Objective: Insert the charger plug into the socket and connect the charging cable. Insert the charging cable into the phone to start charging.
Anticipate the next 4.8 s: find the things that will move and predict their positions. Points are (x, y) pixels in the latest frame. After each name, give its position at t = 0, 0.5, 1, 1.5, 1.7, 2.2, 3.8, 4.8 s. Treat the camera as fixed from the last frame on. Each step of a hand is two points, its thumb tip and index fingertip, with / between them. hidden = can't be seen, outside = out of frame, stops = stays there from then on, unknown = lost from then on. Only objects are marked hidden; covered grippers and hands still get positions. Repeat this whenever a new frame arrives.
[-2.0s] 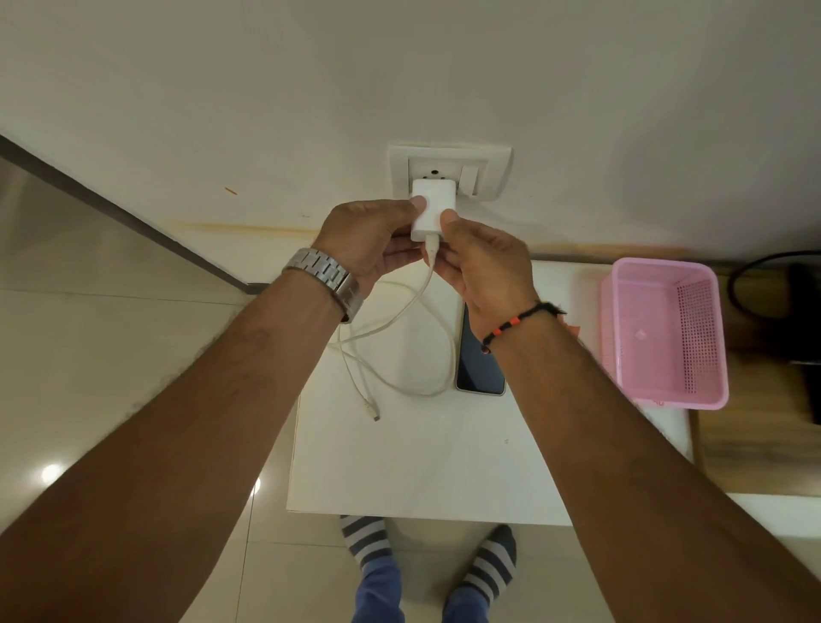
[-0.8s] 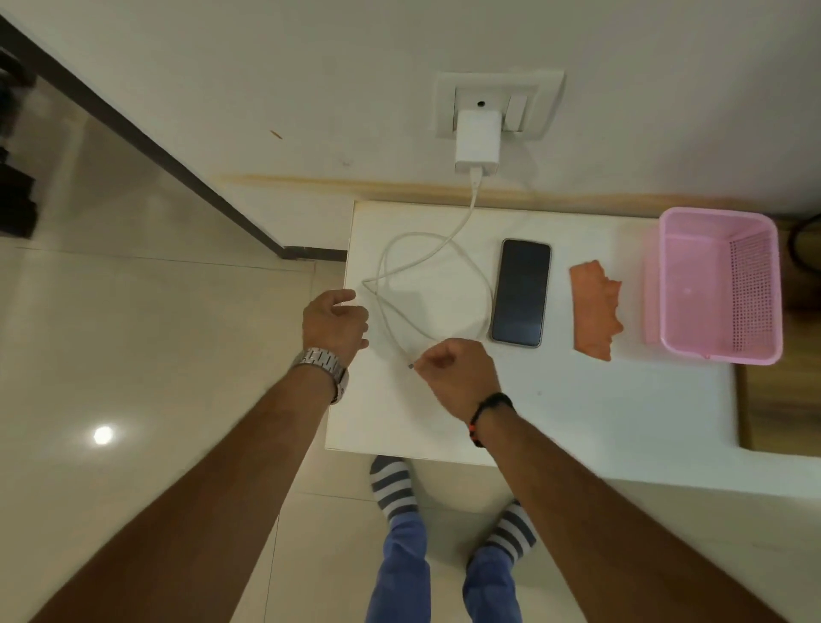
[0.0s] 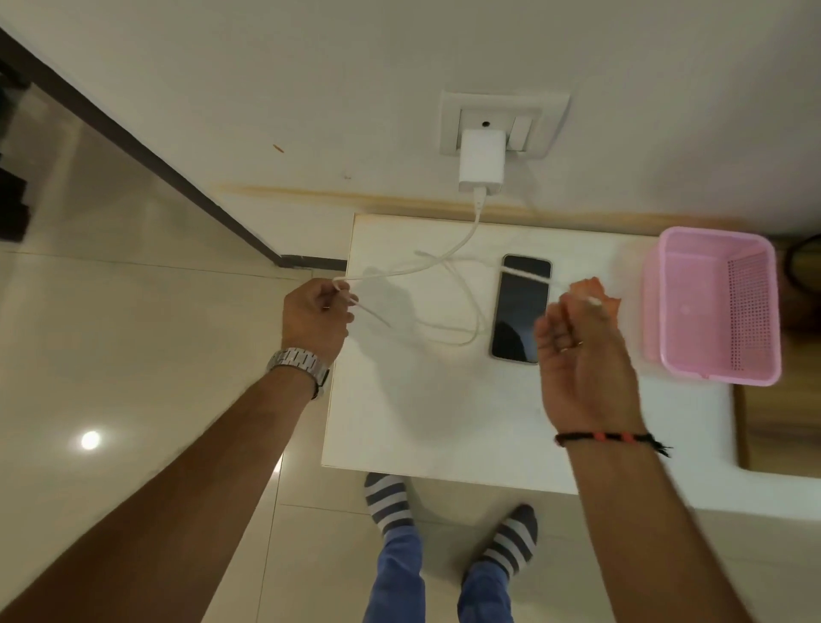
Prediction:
white charging cable: (417, 295) (390, 294) (365, 295) (359, 341) (381, 327) (411, 382) (355, 345) (389, 340)
black smartphone: (520, 308) (520, 308) (520, 308) (520, 308) (520, 308) (520, 308) (522, 307) (517, 282)
left hand: (339, 295)/(348, 293) (318, 263)/(332, 268) (320, 268)/(332, 269) (308, 239)/(319, 238) (320, 249)/(321, 235) (478, 257)/(508, 314) (516, 311)/(510, 317) (519, 288)/(507, 293)
right hand: (570, 298)/(569, 285) (674, 287)/(636, 292) (421, 358)/(405, 320) (540, 389)/(542, 424) (634, 340)/(619, 367) (455, 329)/(453, 340) (564, 318)/(552, 310) (544, 328)/(537, 330)

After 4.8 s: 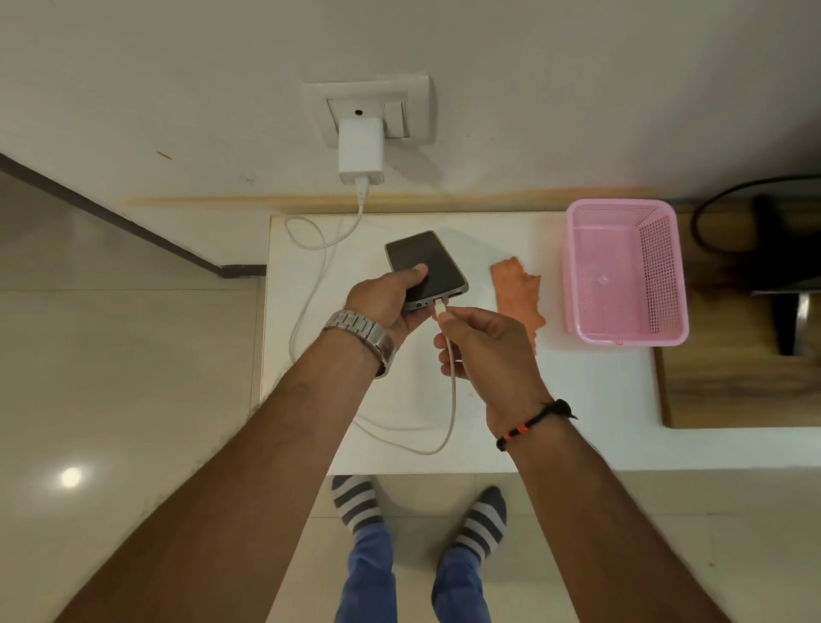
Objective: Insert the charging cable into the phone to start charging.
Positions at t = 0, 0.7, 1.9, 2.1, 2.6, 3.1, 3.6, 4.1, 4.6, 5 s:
white charging cable: (294, 340) (295, 342) (277, 354) (277, 354) (277, 354) (277, 354) (277, 354) (274, 360) (273, 361) (263, 363)
black smartphone: (427, 268) (428, 257) (417, 305) (419, 306) (417, 304) (417, 306) (417, 305) (416, 304) (410, 304) (400, 304)
left hand: (428, 274)/(421, 280) (426, 265)/(418, 268) (391, 305)/(392, 303) (395, 304)/(396, 304) (395, 306)/(395, 305) (396, 305)/(395, 309) (382, 346)/(385, 356) (412, 350)/(415, 360) (412, 353)/(418, 360) (372, 330)/(372, 348)
right hand: (442, 311)/(435, 314) (445, 314)/(440, 320) (438, 311)/(445, 297) (439, 310)/(448, 300) (438, 306)/(447, 298) (438, 307)/(447, 298) (415, 382)/(428, 389) (419, 375)/(420, 385) (420, 367)/(419, 381) (421, 373)/(426, 381)

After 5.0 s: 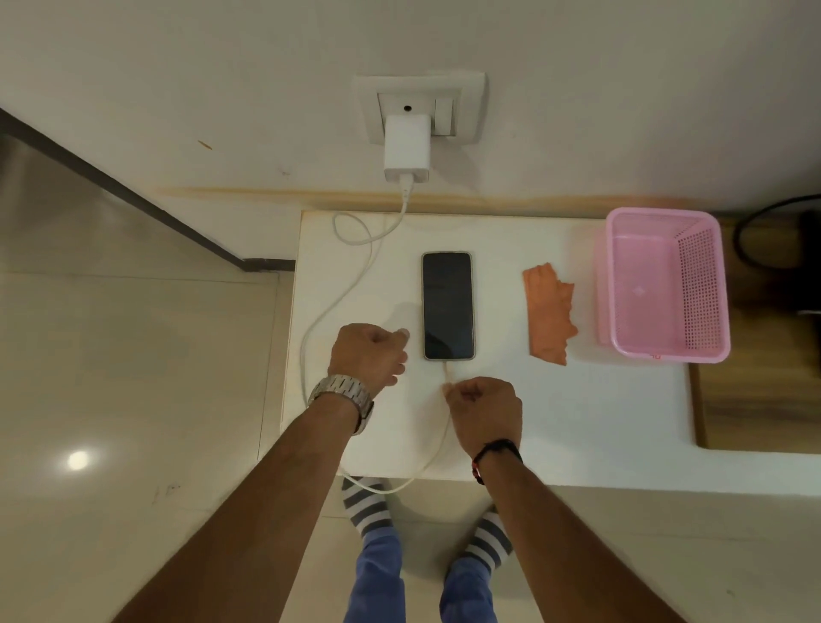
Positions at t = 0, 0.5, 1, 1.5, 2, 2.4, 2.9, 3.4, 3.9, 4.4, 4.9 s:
left hand: (403, 332)/(401, 350) (355, 153)/(363, 166) (402, 143)/(401, 175) (403, 137)/(404, 170) (297, 221)/(307, 227) (301, 236)/(309, 228) (340, 216)/(335, 158) (344, 215)/(347, 149) (324, 218)/(328, 173) (312, 239)/(315, 195) (317, 244)/(314, 196)
right hand: (449, 379)/(453, 387) (421, 214)/(419, 226) (401, 205)/(395, 220) (406, 199)/(400, 214) (465, 234)/(451, 182) (477, 236)/(444, 173) (475, 233)/(443, 163) (476, 236)/(445, 166) (492, 217)/(476, 215) (529, 251)/(514, 250) (529, 255)/(514, 254)

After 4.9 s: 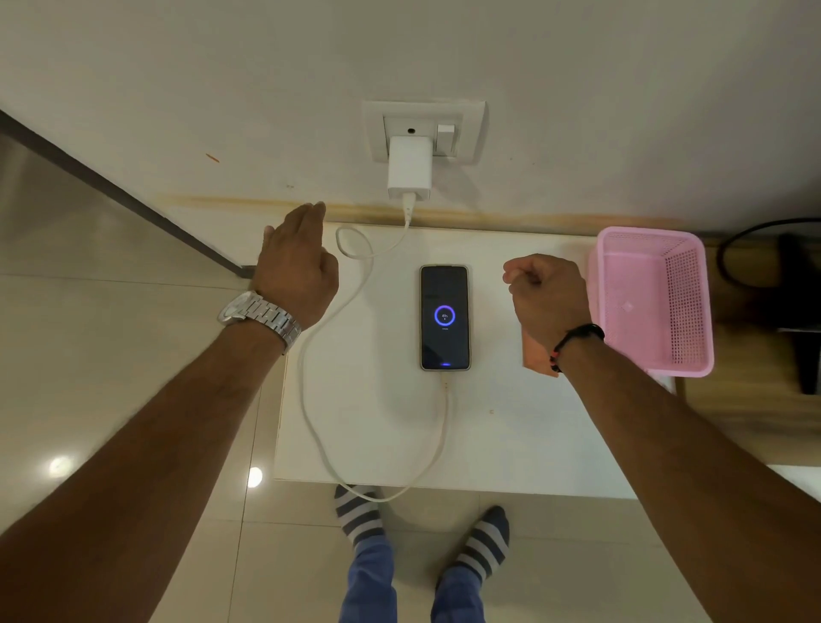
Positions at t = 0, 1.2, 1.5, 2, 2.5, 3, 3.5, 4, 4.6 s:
white charging cable: (301, 372) (304, 357) (282, 339) (282, 326) (285, 330) (289, 342) (270, 380) (269, 379) (280, 379)
orange cloth scrap: (538, 349) (538, 349) (538, 349) (538, 349) (538, 349) (538, 349) (538, 349) (538, 349) (587, 326)
left hand: (318, 256)/(316, 209) (320, 274)/(310, 278) (293, 244)/(299, 249) (297, 256)/(299, 253) (401, 354)/(390, 324) (425, 398)/(417, 383) (433, 464)/(430, 467) (435, 465)/(433, 465) (517, 324)/(511, 312)
right hand: (522, 270)/(508, 268) (440, 339)/(456, 346) (429, 412)/(445, 423) (436, 402)/(439, 426) (440, 404)/(444, 410) (441, 402)/(442, 405) (439, 394)/(439, 399) (438, 392)/(439, 397) (555, 374)/(560, 377)

